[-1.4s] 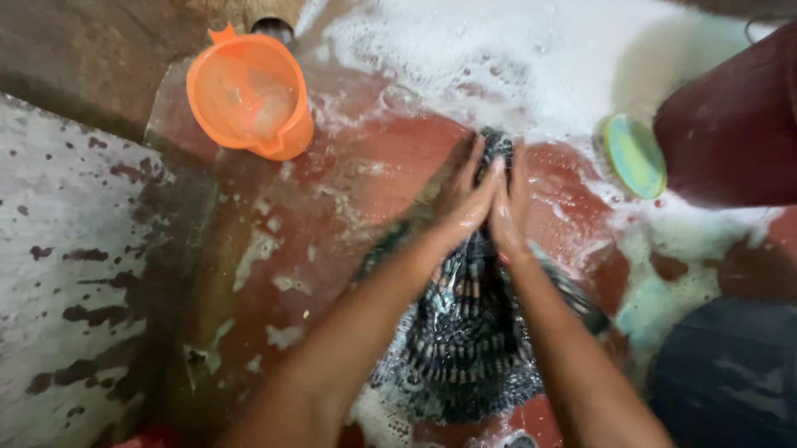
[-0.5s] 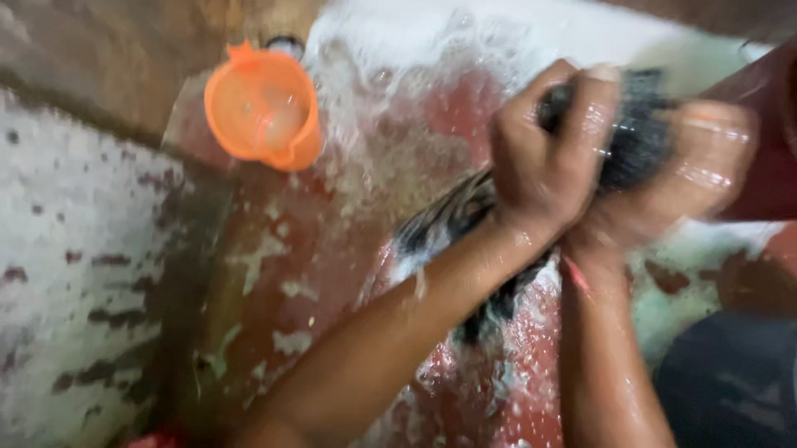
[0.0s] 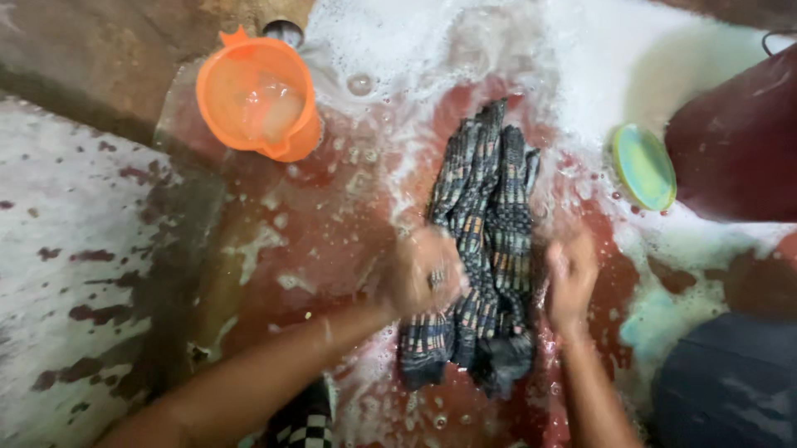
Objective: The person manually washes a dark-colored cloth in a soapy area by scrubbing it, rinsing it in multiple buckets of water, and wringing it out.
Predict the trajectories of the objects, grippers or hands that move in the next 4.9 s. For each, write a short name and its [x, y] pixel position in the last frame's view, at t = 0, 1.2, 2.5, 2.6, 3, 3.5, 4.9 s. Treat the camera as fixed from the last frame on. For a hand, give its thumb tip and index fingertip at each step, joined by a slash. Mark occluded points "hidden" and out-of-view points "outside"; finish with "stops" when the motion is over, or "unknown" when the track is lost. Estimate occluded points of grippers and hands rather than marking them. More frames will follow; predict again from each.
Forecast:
dark patterned cloth: [479, 249] [493, 241] [596, 123] [579, 191] [470, 281] [442, 279] [493, 242]
left hand: [457, 284]/[451, 270] [494, 153]/[486, 164] [639, 72]/[620, 92] [619, 176]/[601, 184] [433, 208]/[416, 193] [492, 190]/[502, 188] [457, 184]/[432, 173]
right hand: [553, 245]/[548, 235] [508, 168]/[499, 183] [719, 78]/[661, 124] [669, 194]/[631, 203] [541, 246]/[566, 226] [527, 180]/[521, 170] [576, 207]/[573, 199]

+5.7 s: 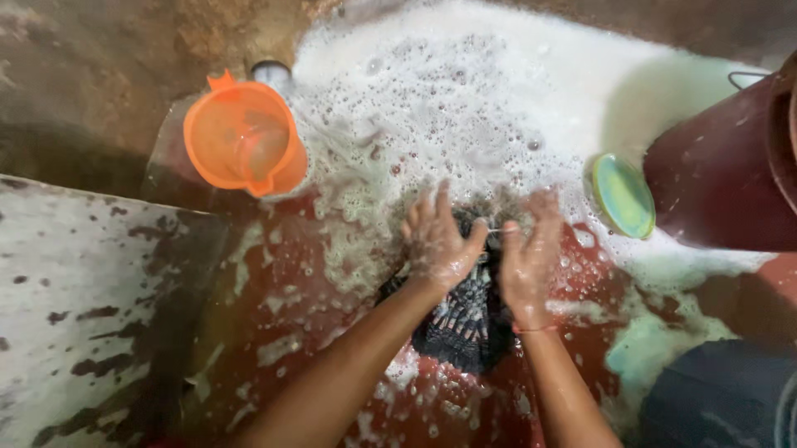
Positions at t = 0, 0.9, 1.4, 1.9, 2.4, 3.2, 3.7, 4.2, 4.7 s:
dark patterned cloth: [463, 311] [451, 274] [462, 213] [504, 265] [464, 246] [464, 343] [448, 352] [448, 337] outside
left hand: [485, 222]/[442, 197] [475, 222]/[449, 214] [460, 210]/[457, 204] [501, 219]/[485, 219] [463, 224]/[454, 202] [454, 422]/[460, 346] [465, 368]/[452, 324] [463, 305]/[441, 292] [516, 347]/[478, 298]
right hand: [514, 223]/[521, 213] [495, 214]/[478, 218] [479, 209]/[467, 213] [536, 206]/[527, 201] [491, 203]/[495, 191] [454, 399]/[462, 358] [465, 348]/[466, 333] [472, 294]/[470, 293] outside/[503, 389]

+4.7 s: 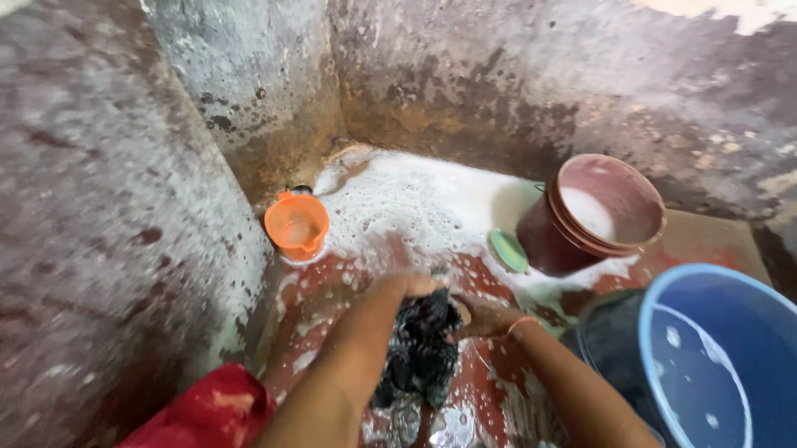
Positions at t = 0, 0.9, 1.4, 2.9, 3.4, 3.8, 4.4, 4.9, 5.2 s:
dark patterned cloth: [421, 346] [458, 341] [455, 322] [430, 299] [471, 309] [471, 309] [439, 297] [434, 297] [429, 294]
orange plastic mug: [296, 224] [296, 224] [296, 224] [301, 239] [555, 281] [771, 341] [648, 356] [712, 349] [753, 318]
left hand: [447, 283]/[428, 280] [501, 213]/[464, 220] [532, 181]/[512, 188] [318, 256]/[314, 258] [540, 275]/[563, 280] [548, 284]/[572, 271] [404, 320]/[404, 302] [396, 311]/[394, 306] [402, 313]/[398, 306]
right hand: [449, 342]/[445, 299] [520, 317]/[524, 285] [506, 340]/[494, 309] [470, 376]/[463, 359] [576, 314]/[568, 261] [789, 348]/outside [629, 383]/[632, 376] [712, 351]/[734, 354] [753, 323]/[762, 312]

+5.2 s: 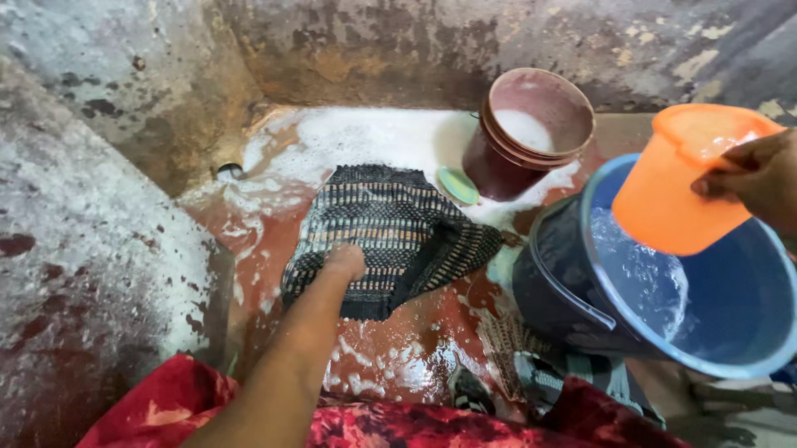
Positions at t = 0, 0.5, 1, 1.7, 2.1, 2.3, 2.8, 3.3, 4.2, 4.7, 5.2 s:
dark patterned cloth: [380, 236] [371, 239] [344, 221] [379, 226] [362, 234] [361, 242] [359, 238] [384, 199] [385, 218] [381, 194] [377, 223]
orange plastic mug: [687, 178] [432, 297] [377, 212] [256, 200] stops
left hand: [358, 263]/[354, 257] [365, 258]/[354, 236] [375, 257]/[354, 234] [331, 197]/[304, 185] [376, 165]/[372, 168] [378, 177]/[375, 184] [373, 198]/[357, 194] [371, 189]/[372, 194] [377, 187]/[370, 182] [396, 175]/[381, 173] [374, 190]/[368, 203]
right hand: [688, 183]/[695, 171] [450, 311]/[447, 306] [397, 234]/[394, 234] [420, 174]/[429, 164] [388, 166]/[386, 166] [382, 191]/[380, 201] [393, 194]/[401, 186] [380, 183]/[384, 189] [396, 193]/[396, 194] [406, 171]/[394, 175] [392, 188]/[390, 191]

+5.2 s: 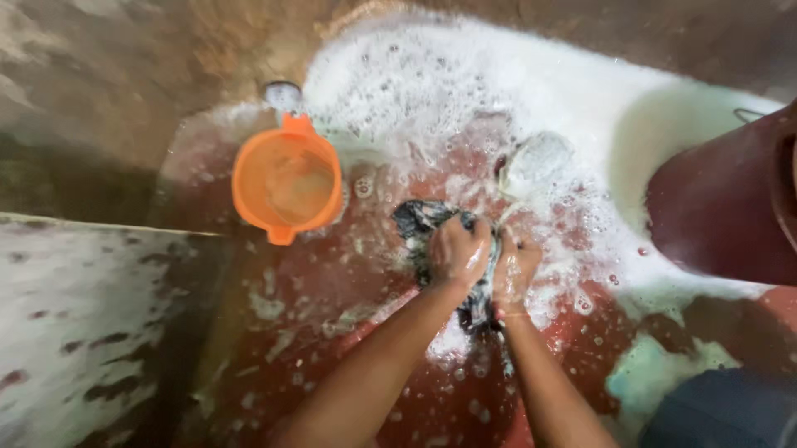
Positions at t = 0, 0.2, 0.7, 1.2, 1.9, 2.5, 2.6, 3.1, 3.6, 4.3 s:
dark patterned cloth: [463, 259] [471, 268] [460, 329] [462, 341] [467, 323] [434, 389] [437, 402] [437, 385] [461, 407] [423, 308]
left hand: [483, 216]/[465, 223] [491, 240]/[453, 193] [470, 347]/[456, 290] [472, 359]/[466, 326] [469, 262]/[460, 269] [448, 386]/[444, 354] [440, 432]/[444, 387] [450, 374]/[446, 349] [480, 368]/[475, 341] [476, 207]/[487, 165]
right hand: [515, 224]/[507, 221] [505, 242]/[506, 229] [479, 332]/[480, 298] [483, 348]/[474, 331] [490, 271]/[491, 267] [464, 378]/[462, 353] [455, 430]/[457, 391] [469, 379]/[462, 357] [511, 370]/[528, 364] [590, 351]/[644, 371]

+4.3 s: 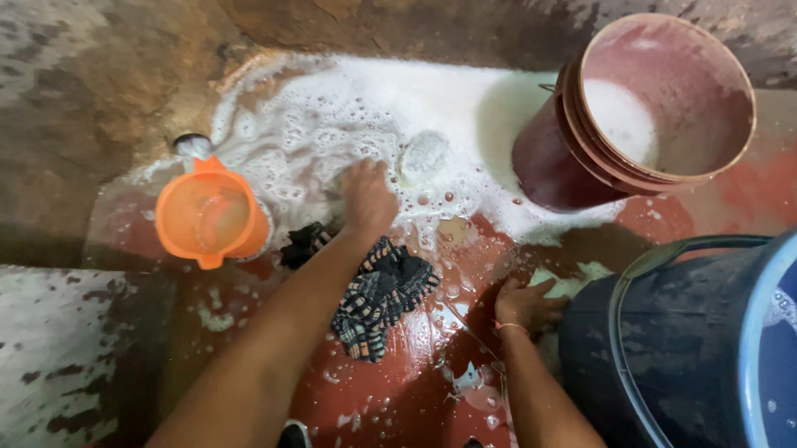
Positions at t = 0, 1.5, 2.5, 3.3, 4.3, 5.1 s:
orange plastic mug: [212, 215] [224, 232] [284, 196] outside outside [571, 402]
blue soap bar: hidden [496, 267] [471, 351] [479, 318] [492, 312] [438, 229]
left hand: [384, 192]/[380, 155] [253, 191]/[223, 166] [276, 208]/[284, 195] [485, 298]/[483, 286] [481, 307]/[482, 297] [441, 224]/[440, 222]
right hand: [515, 280]/[559, 281] [495, 284]/[515, 266] [442, 285]/[449, 231] outside outside [541, 379]/[572, 357]

